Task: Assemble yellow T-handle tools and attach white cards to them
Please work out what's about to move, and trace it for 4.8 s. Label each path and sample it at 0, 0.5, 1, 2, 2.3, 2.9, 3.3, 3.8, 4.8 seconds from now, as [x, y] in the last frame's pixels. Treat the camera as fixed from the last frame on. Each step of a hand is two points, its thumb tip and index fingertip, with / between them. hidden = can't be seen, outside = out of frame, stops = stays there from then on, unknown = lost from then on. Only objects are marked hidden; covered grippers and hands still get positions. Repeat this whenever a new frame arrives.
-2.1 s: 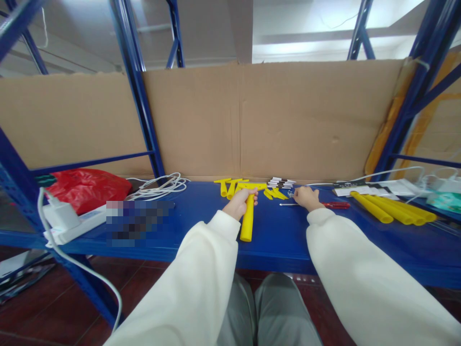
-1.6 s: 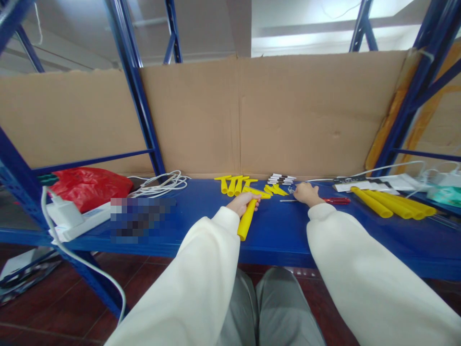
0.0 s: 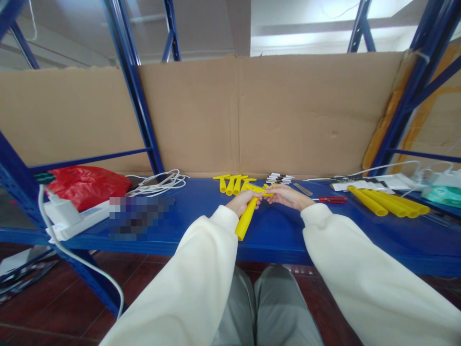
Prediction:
red-handled screwdriver: [318, 200] [318, 200] [318, 200] [316, 198] [312, 198] [302, 195] [296, 195] stops
left hand: [264, 195]/[262, 194] [266, 195]/[263, 193] [262, 196]/[263, 194] [255, 192]/[252, 191] [253, 194]/[251, 192] [253, 196]/[252, 191] [254, 199]/[253, 193] stops
right hand: [261, 192]/[264, 192] [262, 193]/[265, 192] [261, 194]/[265, 193] [318, 200]/[318, 200] [313, 201]/[313, 201] [304, 196]/[305, 197] [299, 196]/[298, 196] stops

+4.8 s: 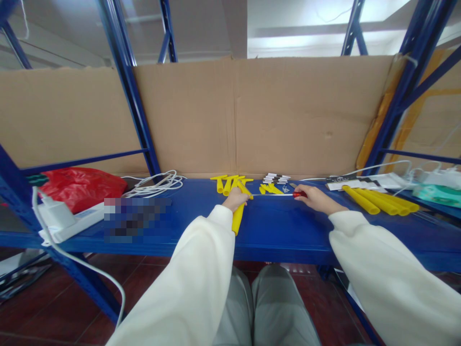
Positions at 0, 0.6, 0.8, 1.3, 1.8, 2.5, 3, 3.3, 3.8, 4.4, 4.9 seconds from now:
right hand: [295, 195]/[293, 196] [292, 189]/[288, 189] [289, 190]/[284, 190] [292, 194]/[290, 194] [289, 197]/[288, 194] [289, 196]/[288, 195] stops

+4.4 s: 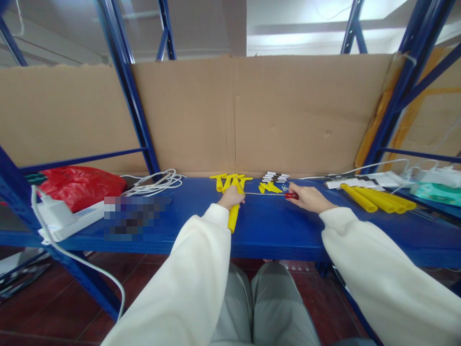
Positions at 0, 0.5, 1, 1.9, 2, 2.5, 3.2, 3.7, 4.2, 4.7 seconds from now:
right hand: [287, 196]/[288, 195] [287, 197]/[288, 196] [289, 196]/[288, 193] [287, 196]/[286, 192] [287, 196]/[287, 193] [287, 195]/[284, 191] [287, 196]/[287, 195] [286, 196]/[285, 195] [291, 198]/[290, 199] [297, 196]/[293, 194]

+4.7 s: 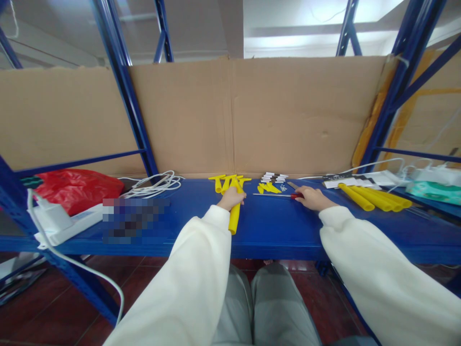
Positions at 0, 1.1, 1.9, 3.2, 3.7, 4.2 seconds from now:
yellow T-handle scraper: [236, 209] [243, 202] [246, 205] stops
left hand: [245, 195]/[245, 199] [250, 195]/[249, 182] [253, 201]/[257, 190] stops
right hand: [296, 196]/[292, 194] [285, 190]/[278, 193] [286, 189]/[282, 194] [285, 192]/[283, 194] unknown

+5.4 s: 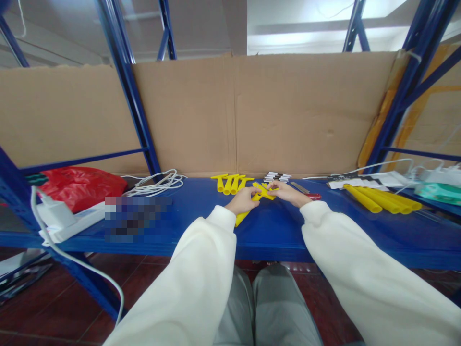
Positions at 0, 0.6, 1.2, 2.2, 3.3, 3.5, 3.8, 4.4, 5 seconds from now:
left hand: [258, 201]/[263, 193] [258, 200]/[269, 189] [264, 202]/[267, 187] [259, 196]/[257, 183] [262, 196]/[259, 184] [262, 196]/[259, 183] [263, 196]/[259, 184] [266, 198]/[263, 186] [266, 199]/[265, 187]
right hand: [267, 193]/[267, 189] [268, 186]/[269, 185] [265, 179]/[268, 184] [292, 181]/[286, 178] unknown

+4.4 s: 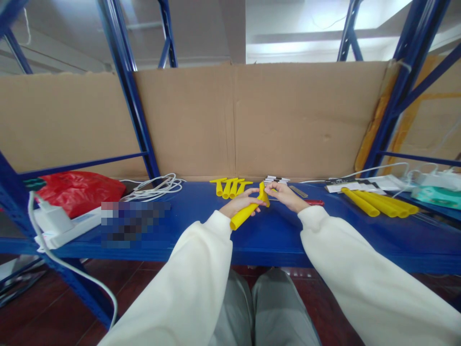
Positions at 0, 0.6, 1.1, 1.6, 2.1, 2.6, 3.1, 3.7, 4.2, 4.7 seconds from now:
red-handled screwdriver: [308, 202] [308, 202] [308, 202] [308, 202] [308, 202] [308, 202] [308, 202] [308, 202] [308, 202] [291, 200]
left hand: [265, 202]/[262, 190] [265, 203]/[264, 191] [266, 203]/[264, 191] [266, 204]/[264, 191] [266, 204]/[265, 190] [264, 203]/[262, 190] [264, 202]/[262, 190] [266, 204]/[264, 190] [265, 195]/[261, 184] [255, 196]/[250, 184]
right hand: [262, 189]/[266, 192] [261, 190]/[264, 191] [263, 191]/[263, 194] [263, 191]/[264, 194] [263, 192]/[265, 194] [261, 189]/[267, 191] [260, 189]/[266, 192] [262, 191]/[269, 189] [263, 184]/[268, 185] [288, 201]/[293, 199]

